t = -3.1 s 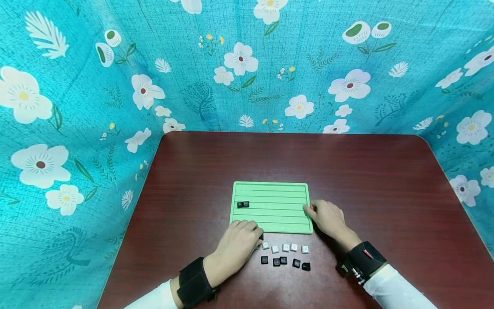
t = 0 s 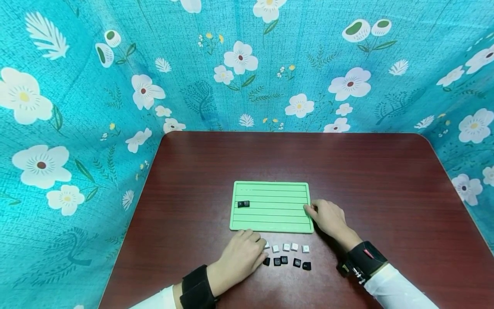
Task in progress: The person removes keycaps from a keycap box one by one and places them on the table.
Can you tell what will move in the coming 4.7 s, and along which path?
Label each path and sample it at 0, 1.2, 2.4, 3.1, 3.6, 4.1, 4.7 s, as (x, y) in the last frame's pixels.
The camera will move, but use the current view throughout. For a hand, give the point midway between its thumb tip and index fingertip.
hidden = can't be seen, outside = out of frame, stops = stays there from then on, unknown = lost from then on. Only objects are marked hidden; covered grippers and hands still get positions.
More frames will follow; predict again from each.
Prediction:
left hand: (258, 250) (255, 234) (247, 209) (241, 203) stops

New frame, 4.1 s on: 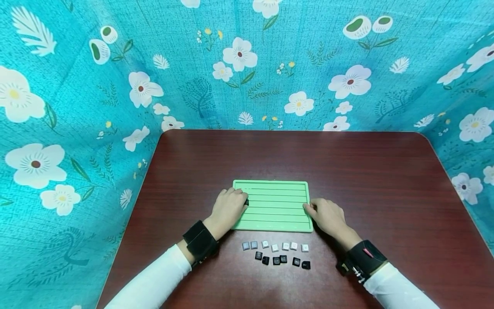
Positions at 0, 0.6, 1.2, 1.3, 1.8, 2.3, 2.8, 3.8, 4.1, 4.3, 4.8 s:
black keycap: (247, 203) (247, 201) (248, 203) (249, 203) (249, 205) (251, 209) (251, 214) (253, 223) (254, 228) (255, 233) (256, 243)
left hand: (240, 204) (241, 202) (242, 205) (243, 205) (244, 208) (245, 212) (245, 216) (246, 225) (247, 230) (247, 235) (247, 242)

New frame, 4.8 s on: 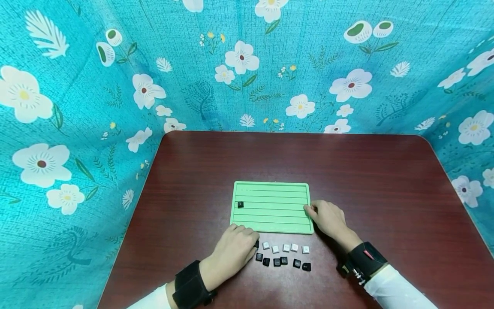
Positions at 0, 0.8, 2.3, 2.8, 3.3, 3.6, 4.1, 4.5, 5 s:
black keycap: (257, 244) hidden (255, 260) stops
left hand: (248, 243) (249, 254) (248, 259) (248, 258) (250, 257) (250, 253) (250, 239) (248, 231) (246, 226)

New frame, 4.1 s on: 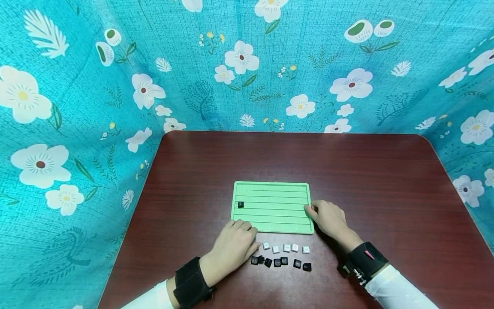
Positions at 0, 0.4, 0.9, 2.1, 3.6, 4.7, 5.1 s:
left hand: (250, 240) (248, 231) (246, 226) (241, 212) (237, 204) stops

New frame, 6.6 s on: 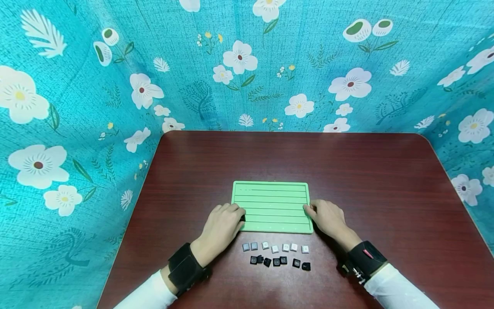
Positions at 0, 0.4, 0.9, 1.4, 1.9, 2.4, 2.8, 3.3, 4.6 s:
black keycap: (242, 218) (243, 222) (244, 228) (248, 233) (248, 239) (247, 247) (246, 252) (245, 256) hidden
left hand: (238, 219) (239, 223) (239, 228) (243, 234) (244, 239) (240, 246) (240, 252) (239, 257) (244, 257)

